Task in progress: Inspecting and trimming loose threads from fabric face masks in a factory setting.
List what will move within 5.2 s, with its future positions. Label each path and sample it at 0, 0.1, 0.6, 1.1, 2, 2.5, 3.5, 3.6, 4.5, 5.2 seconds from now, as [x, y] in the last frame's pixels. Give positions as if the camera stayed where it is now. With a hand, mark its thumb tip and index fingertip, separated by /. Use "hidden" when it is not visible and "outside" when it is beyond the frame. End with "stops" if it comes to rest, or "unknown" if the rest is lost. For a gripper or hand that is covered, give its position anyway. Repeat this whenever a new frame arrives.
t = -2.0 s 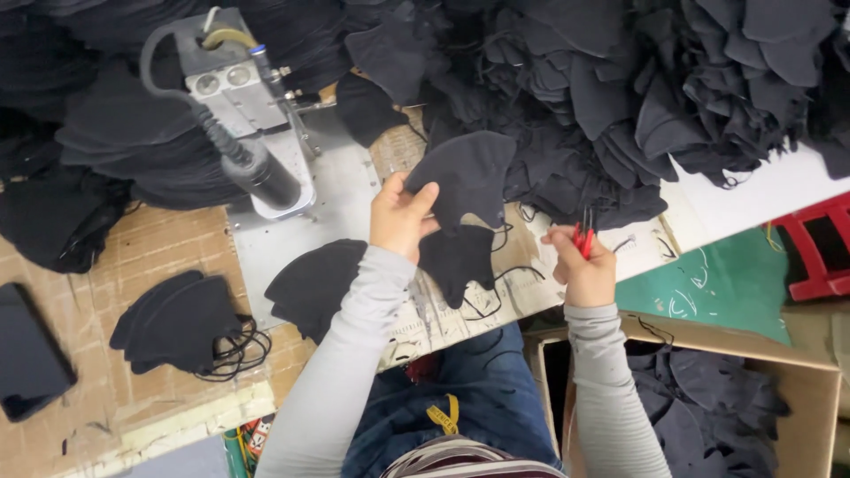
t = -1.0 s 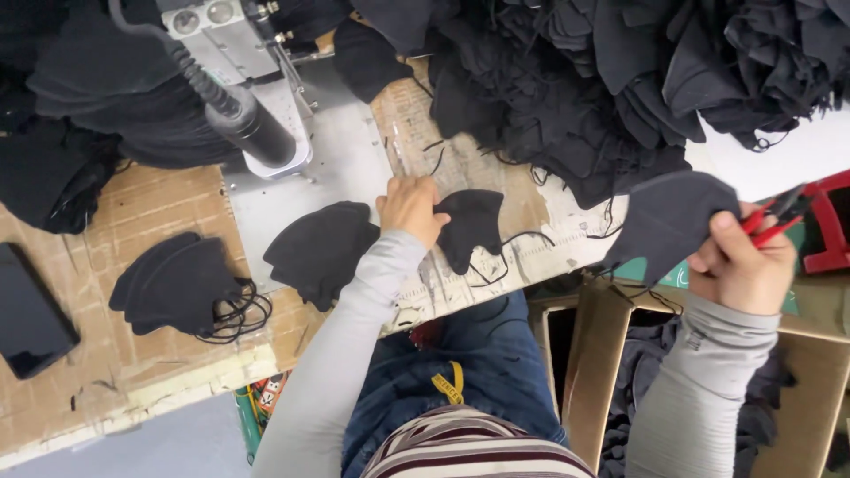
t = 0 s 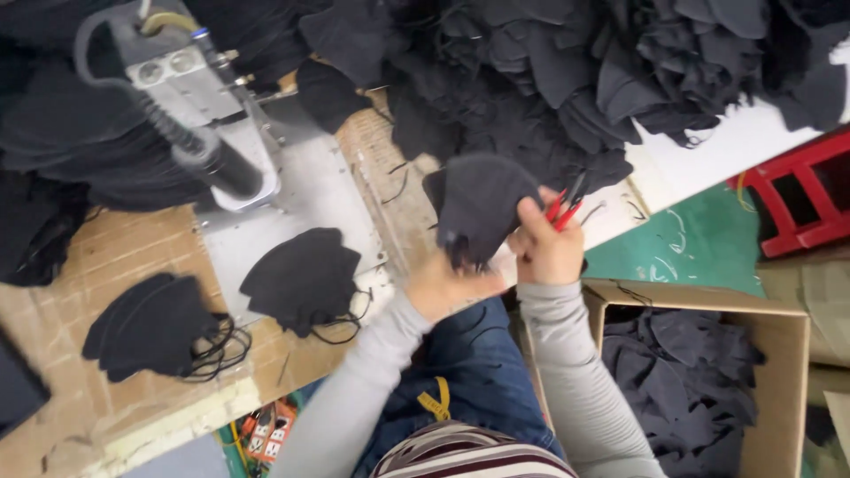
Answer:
red thread snips: [567, 206] [584, 227] [645, 315] [783, 378] [443, 242] [555, 277] [571, 201] [575, 205] [595, 279] [499, 313]
black fabric mask: [485, 203] [505, 225] [575, 314] [671, 376] hidden hidden hidden hidden hidden hidden
black fabric mask: [454, 212] [477, 227] [558, 310] hidden hidden hidden hidden hidden hidden hidden
bunch of black masks: [471, 119] [471, 119] [471, 119] [471, 119] [492, 167] [460, 195] [420, 205] stops
black fabric mask: hidden hidden hidden hidden hidden hidden [508, 207] [511, 209] [541, 284] [432, 267]
black fabric mask: hidden hidden hidden hidden [387, 146] [327, 217] stops
left hand: [497, 283]/[486, 233] [503, 287]/[496, 295] [568, 360]/[551, 376] [438, 367]/[427, 334] [425, 327]/[428, 318] [441, 278]/[440, 250] [429, 264]/[431, 245] [430, 262]/[433, 247] [513, 316]/[491, 279] [420, 280]/[419, 252]
right hand: [528, 204]/[538, 189] [546, 225]/[554, 213] [607, 313]/[619, 313] [745, 365]/[770, 378] [462, 235]/[465, 207] [541, 274]/[541, 258] [546, 210]/[551, 205] [550, 213]/[553, 207] [567, 288]/[561, 280] [509, 322]/[505, 290]

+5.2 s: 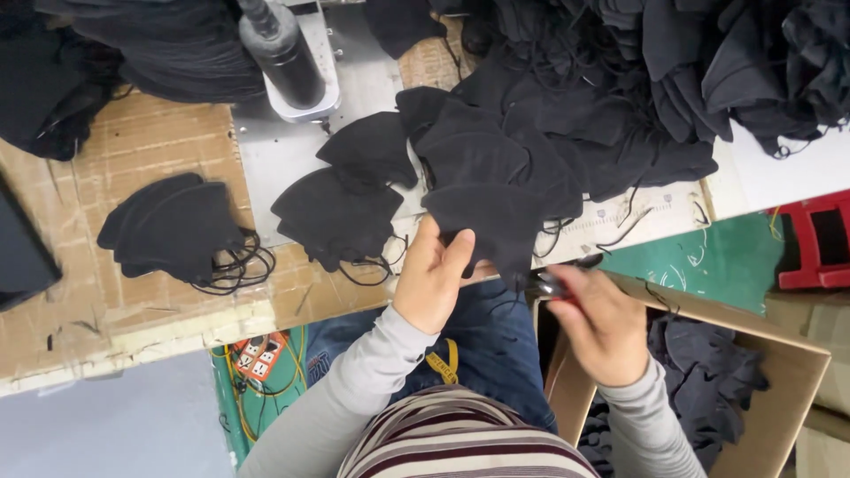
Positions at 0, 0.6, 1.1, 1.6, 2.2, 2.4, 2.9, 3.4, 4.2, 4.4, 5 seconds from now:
red thread snips: [547, 285] [537, 294] [630, 294] [539, 153] [588, 184] [596, 224] [500, 266] [536, 268] [570, 284] [525, 218] [509, 104]
black fabric mask: [489, 223] [487, 232] [487, 319] [335, 232] [329, 237] [329, 237] [329, 237] [329, 237] [329, 237] hidden hidden
black fabric mask: [475, 158] [475, 158] [475, 158] [483, 169] [497, 186] [482, 179] [490, 186] [461, 207] [447, 296] [344, 238] [326, 235]
black fabric mask: [372, 146] [372, 146] [372, 146] [372, 146] [372, 146] [372, 146] [372, 146] [372, 146] [372, 146] [372, 146] [436, 117]
left hand: [472, 234]/[476, 204] [462, 238]/[467, 213] [460, 336]/[456, 326] [320, 241]/[268, 216] [474, 215]/[471, 216] [456, 208]/[462, 210] [461, 217]/[462, 230] [438, 223]/[451, 196] [414, 303]/[403, 296] [329, 260]/[316, 258] [351, 223]/[307, 184]
right hand: [556, 297]/[560, 263] [532, 305]/[541, 265] [604, 303]/[607, 280] [520, 165]/[539, 148] [565, 202]/[559, 185] [600, 230]/[573, 211] [493, 279]/[502, 243] [528, 286]/[532, 252] [549, 298]/[556, 275] [507, 223]/[514, 204] [482, 112]/[493, 119]

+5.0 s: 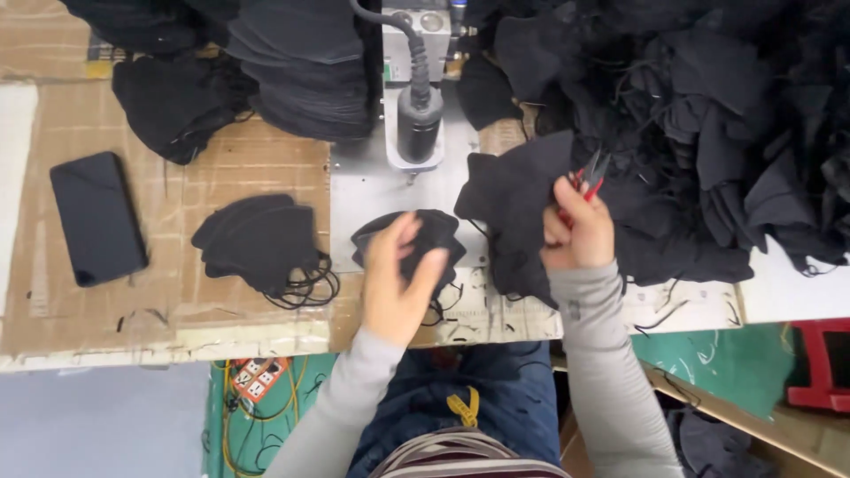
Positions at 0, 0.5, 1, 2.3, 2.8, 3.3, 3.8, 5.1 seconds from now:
red thread snips: [587, 181] [651, 252] [733, 353] [593, 260] [581, 260] [686, 290] [710, 354] [600, 255]
black fabric mask: [518, 179] [534, 243] [686, 304] hidden hidden hidden hidden hidden
black fabric mask: hidden hidden hidden [556, 258] [553, 258] [609, 264] [593, 288] hidden
left hand: [439, 255]/[409, 214] [498, 225]/[499, 222] [590, 364]/[601, 367] [529, 310]/[533, 285] [527, 315]/[532, 291] [585, 313]/[579, 310] [569, 285]/[569, 301] [529, 413]/[531, 392]
right hand: [561, 183]/[570, 191] [623, 251]/[611, 235] [704, 329]/[709, 350] [573, 265]/[592, 242] [578, 259]/[586, 247] [643, 284]/[654, 275] [677, 340]/[675, 335] [575, 251]/[606, 232]

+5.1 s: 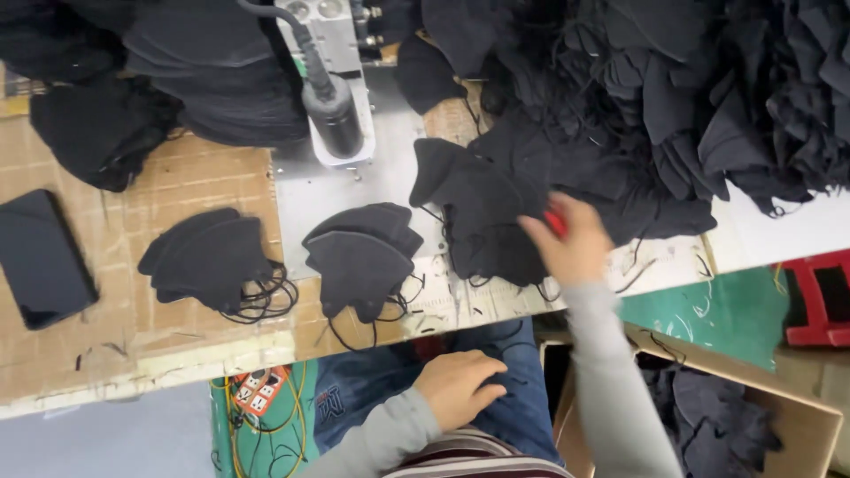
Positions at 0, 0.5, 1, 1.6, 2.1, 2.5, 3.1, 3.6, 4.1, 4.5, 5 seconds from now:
red thread snips: [552, 220] [568, 223] [573, 228] [724, 452] [633, 261] [580, 180] [745, 379] [606, 303] [703, 301] [615, 241] [581, 286]
black fabric mask: [485, 197] [491, 227] [485, 254] [685, 423] hidden hidden hidden hidden hidden hidden hidden
black fabric mask: hidden hidden hidden [493, 209] [504, 206] [508, 199] [706, 336] hidden hidden hidden hidden
black fabric mask: hidden hidden hidden hidden hidden hidden [507, 221] [507, 221] [657, 246] [545, 233] [518, 282]
black fabric mask: hidden hidden hidden hidden hidden hidden hidden hidden hidden [540, 191] [533, 208]
left hand: [500, 393]/[502, 370] [451, 230]/[434, 194] [454, 245]/[454, 243] [460, 197]/[449, 172] [478, 197]/[473, 156] [467, 195]/[459, 144] [550, 347]/[557, 349] [471, 304]/[475, 299] [491, 196]/[497, 173] [501, 224]/[512, 175] [463, 259]/[469, 238]
right hand: [527, 220]/[556, 196] [545, 232]/[547, 225] [551, 239]/[537, 238] [704, 430]/[730, 428] [608, 254]/[617, 239] [547, 185]/[567, 198] [720, 356]/[726, 364] [580, 294]/[599, 283] [664, 291]/[683, 292] [588, 243]/[596, 226] [554, 295]/[560, 284]

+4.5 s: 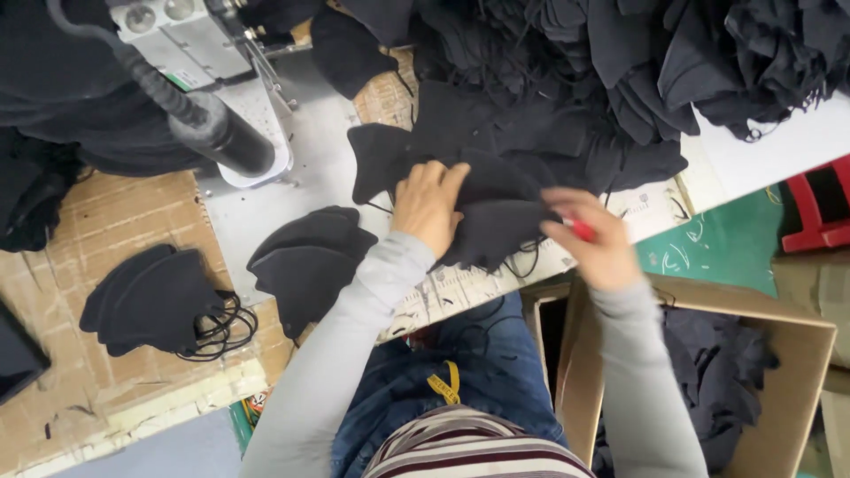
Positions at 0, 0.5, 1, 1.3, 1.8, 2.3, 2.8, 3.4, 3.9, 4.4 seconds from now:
red thread snips: [574, 226] [549, 273] [529, 222] [530, 217] [514, 218] [519, 246] [615, 176] [715, 134] [782, 134] [657, 216]
black fabric mask: [498, 228] [484, 277] [484, 239] [484, 239] [477, 235] [455, 241] [526, 207] [588, 148] [599, 145] [586, 190]
black fabric mask: [491, 179] [482, 203] [480, 184] [482, 182] [479, 188] [462, 165] [533, 186] [592, 96] [604, 117] [595, 177]
left hand: [456, 220]/[459, 167] [415, 268]/[418, 245] [443, 198]/[429, 161] [445, 203]/[436, 166] [443, 198]/[439, 185] [409, 179]/[402, 168] [504, 171]/[518, 151] [450, 185]/[401, 61] [502, 222]/[478, 202] [459, 211]/[471, 213]
right hand: [547, 231]/[553, 212] [522, 286]/[528, 273] [514, 225]/[530, 215] [514, 221]/[529, 208] [517, 218]/[521, 205] [515, 219]/[531, 210] [581, 181]/[585, 156] [655, 140]/[670, 125] [678, 127]/[711, 115] [608, 209]/[626, 201]

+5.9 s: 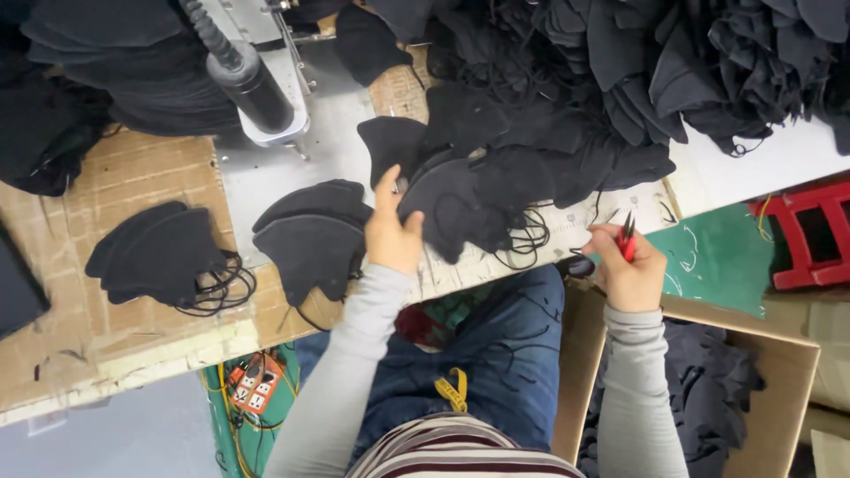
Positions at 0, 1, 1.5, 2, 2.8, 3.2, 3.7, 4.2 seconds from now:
red thread snips: [626, 239] [798, 243] [753, 255] [724, 252] [736, 252] [676, 281] [683, 323] [783, 455]
small bunch of black masks: [452, 206] [713, 221] [669, 244] [647, 241] [657, 253] [605, 277] [648, 288] [740, 394]
black fabric mask: [515, 183] [515, 183] [487, 204] [469, 196] [471, 190] [432, 188] stops
left hand: [418, 215]/[395, 167] [464, 226]/[434, 222] [433, 220]/[422, 214] [412, 186]/[409, 179] [421, 168]/[419, 161] [594, 306]/[584, 267] [628, 328]/[617, 339] [498, 341]/[479, 351]
right hand: [598, 236]/[594, 230] [733, 246]/[753, 251] [700, 258]/[715, 267] [675, 257]/[690, 271] [685, 259]/[698, 260] [623, 288]/[633, 291] [653, 321]/[655, 311] [759, 426]/[759, 442]

